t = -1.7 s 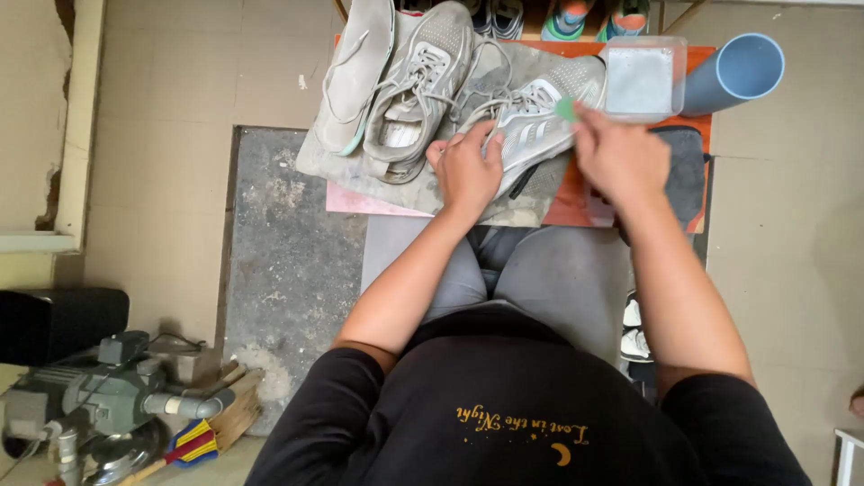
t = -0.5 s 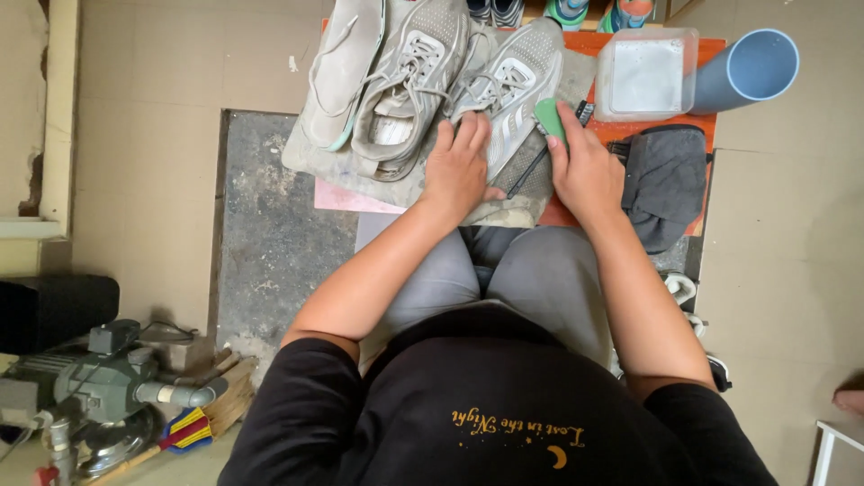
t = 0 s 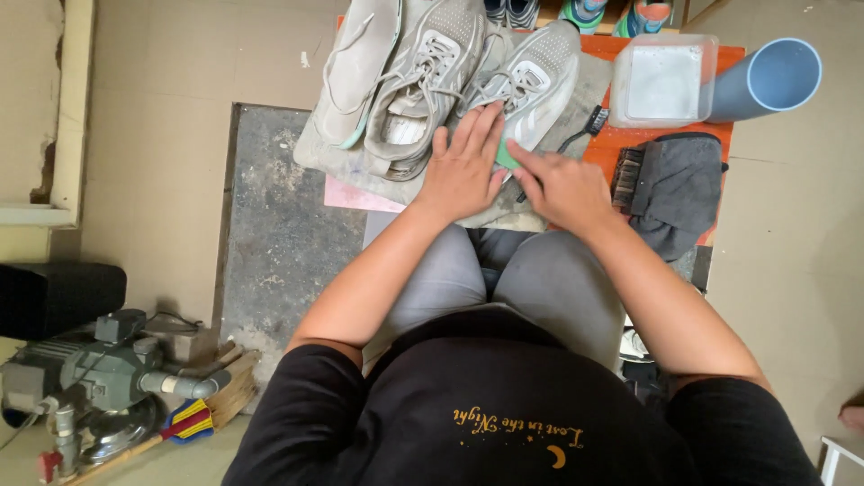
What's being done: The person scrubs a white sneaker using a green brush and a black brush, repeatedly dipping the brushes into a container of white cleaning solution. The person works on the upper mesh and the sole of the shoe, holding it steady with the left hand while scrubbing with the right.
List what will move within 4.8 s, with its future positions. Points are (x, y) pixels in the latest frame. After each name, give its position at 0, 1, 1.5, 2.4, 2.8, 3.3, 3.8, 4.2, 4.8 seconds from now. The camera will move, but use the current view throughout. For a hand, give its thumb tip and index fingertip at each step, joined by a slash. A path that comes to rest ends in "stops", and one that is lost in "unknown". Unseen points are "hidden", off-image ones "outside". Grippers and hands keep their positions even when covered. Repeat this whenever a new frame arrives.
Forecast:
green brush: (518, 162) (536, 123) (534, 127) (528, 129) (521, 152) (557, 115) (565, 98) (545, 138) (554, 117)
right hand: (517, 174)/(509, 145) (535, 128)/(535, 106) (530, 139)/(530, 120) (526, 137)/(526, 113) (522, 163)/(516, 142) (556, 127)/(561, 99) (558, 108)/(571, 77) (537, 154)/(551, 123) (551, 127)/(559, 103)

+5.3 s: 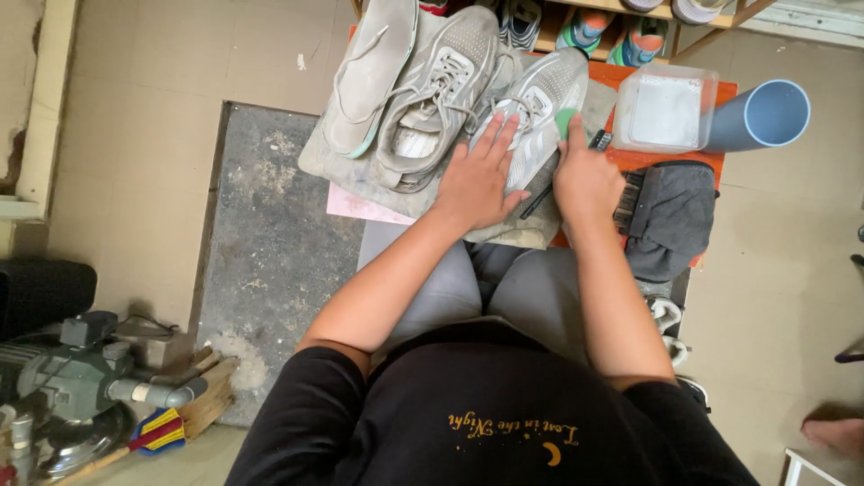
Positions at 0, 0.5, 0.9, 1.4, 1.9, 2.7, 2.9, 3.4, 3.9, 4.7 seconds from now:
white sneaker: (539, 119) (537, 118) (538, 118) (537, 117) (536, 116) (533, 131) stops
green brush: (570, 135) (566, 134) (559, 148) (559, 136) (565, 131) (591, 162) (584, 158) (535, 131) (581, 169) (579, 174)
left hand: (528, 194)/(508, 146) (526, 195)/(509, 146) (528, 192)/(509, 146) (529, 192)/(508, 147) (526, 193)/(508, 146) (481, 162)/(503, 117) (490, 154)/(503, 117) (484, 163)/(503, 130) (502, 154)/(524, 105) (476, 165)/(484, 137)
right hand: (564, 144)/(573, 122) (562, 143)/(571, 122) (554, 162)/(565, 130) (555, 148)/(566, 120) (560, 139)/(568, 116) (581, 165)/(591, 152) (542, 170)/(575, 163) (508, 163)/(549, 136) (544, 187)/(574, 174) (539, 182)/(571, 174)

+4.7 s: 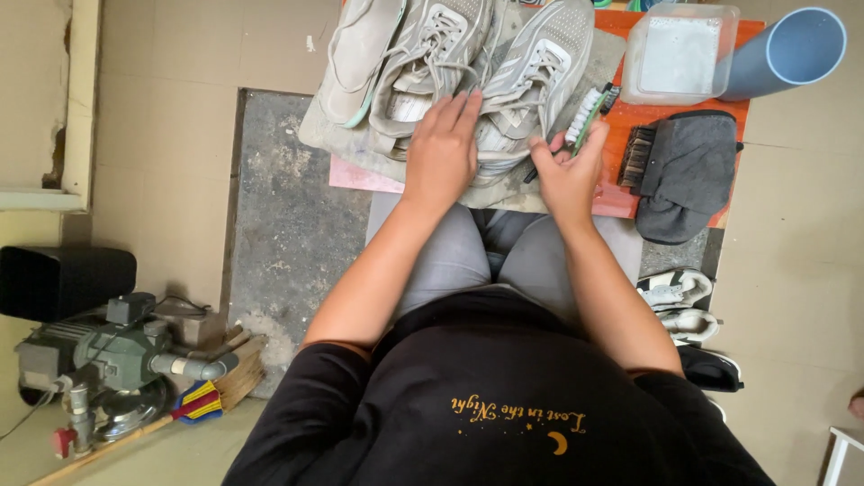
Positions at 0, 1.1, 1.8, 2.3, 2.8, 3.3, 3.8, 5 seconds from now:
green brush: (582, 128) (690, 50) (585, 55) (525, 104) (574, 54) (521, 95) (567, 44) (561, 86)
left hand: (472, 124)/(478, 94) (524, 167)/(536, 112) (509, 178)/(534, 144) (514, 184)/(530, 143) (513, 185)/(535, 137) stops
right hand: (540, 140)/(573, 129) (703, 57)/(697, 49) (581, 68)/(594, 52) (527, 119)/(532, 106) (572, 69)/(582, 50) (520, 107)/(523, 88) (562, 58)/(572, 34) (562, 96)/(565, 74)

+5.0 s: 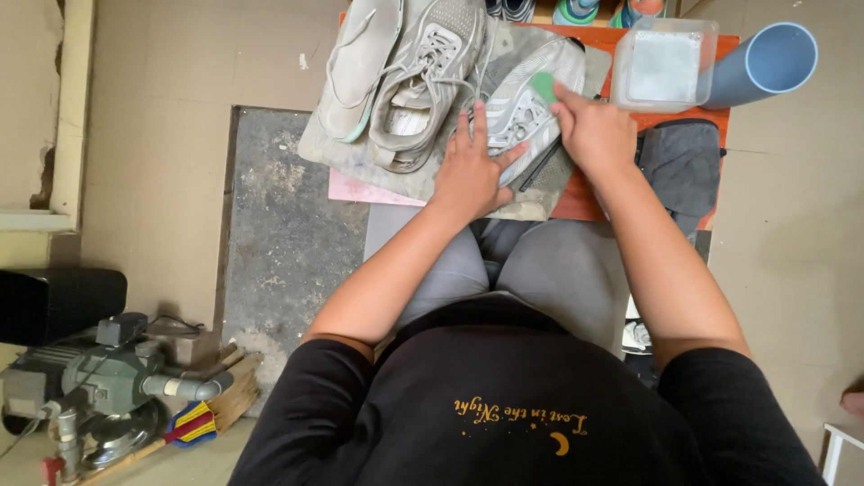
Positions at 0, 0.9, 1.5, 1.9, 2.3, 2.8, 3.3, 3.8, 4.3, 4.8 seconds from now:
white sneaker: (528, 111) (534, 102) (533, 106) (527, 107) (511, 118) (509, 117) (523, 97) (518, 98) stops
green brush: (553, 96) (690, 73) (694, 79) (703, 76) (610, 86) (572, 101) (537, 139) (535, 126) (537, 120) (541, 120)
left hand: (508, 193)/(528, 144) (526, 172)/(525, 128) (509, 158)/(511, 135) (500, 163)/(477, 169) (474, 143)/(439, 170) (473, 143)/(455, 176) (487, 128)/(475, 159) (484, 129)/(482, 149) (483, 130)/(477, 150) (481, 127)/(467, 155)
right hand: (554, 105)/(557, 84) (691, 86)/(705, 90) (699, 95)/(687, 105) (706, 96)/(691, 94) (610, 90)/(619, 64) (576, 109)/(582, 87) (541, 155)/(542, 126) (538, 134)/(539, 108) (540, 131)/(538, 97) (544, 132)/(541, 92)

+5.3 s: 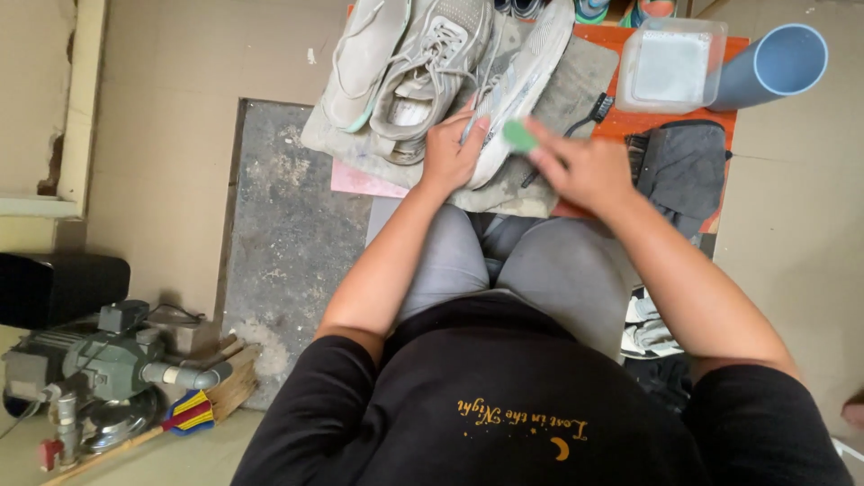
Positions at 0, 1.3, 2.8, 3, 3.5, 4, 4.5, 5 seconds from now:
green brush: (531, 142) (510, 154) (601, 25) (539, 108) outside (546, 96) outside (558, 18)
right hand: (536, 154)/(522, 125) (510, 159)/(500, 135) (575, 28)/(570, 1) (525, 126)/(512, 105) (579, 5)/outside (536, 118)/(513, 87) (583, 2)/outside (564, 22)/(547, 9)

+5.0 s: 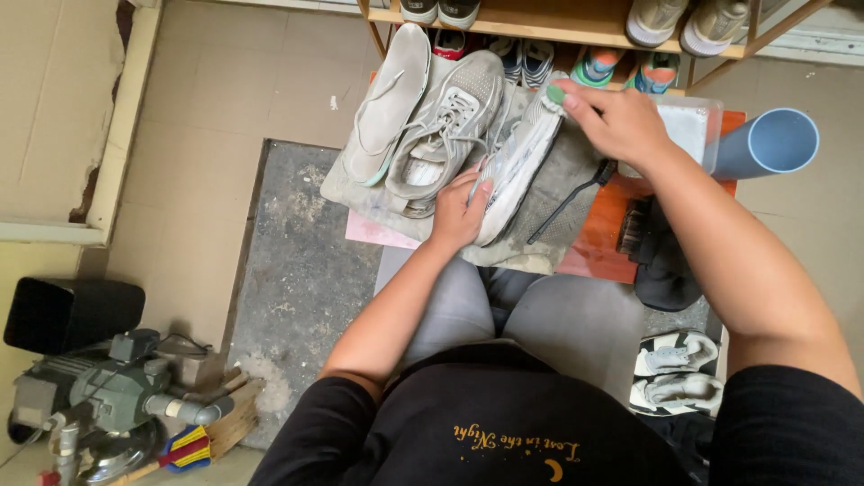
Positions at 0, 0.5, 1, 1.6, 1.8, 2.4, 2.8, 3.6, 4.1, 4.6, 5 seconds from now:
white sneaker: (521, 157) (523, 156) (521, 154) (519, 163) (525, 157) (522, 154) (532, 156) (535, 157) (555, 146) (566, 153) (566, 151)
green brush: (566, 96) (608, 86) (599, 86) (582, 86) (552, 129) (574, 123) (603, 199) (574, 266) stops
thin black brush: (568, 198) (568, 198) (568, 198) (568, 198) (568, 198) (568, 198) (568, 198) (581, 207) (587, 230) (619, 233) (625, 232)
left hand: (487, 184)/(489, 197) (488, 184)/(490, 195) (489, 183)/(494, 185) (491, 183)/(495, 184) (495, 184)/(495, 187) (494, 181)/(491, 186) (536, 235)/(485, 172) (506, 236)/(499, 175) (536, 213)/(532, 146) (588, 208)/(556, 126) (579, 210)/(578, 150)
right hand: (571, 99)/(555, 84) (618, 72)/(626, 127) (573, 79)/(578, 66) (564, 79)/(565, 66) (550, 141)/(553, 119) (601, 131)/(623, 101) (597, 201)/(623, 195) (577, 202)/(615, 153) (621, 211)/(609, 180) (606, 180)/(637, 199) (589, 177)/(638, 187)

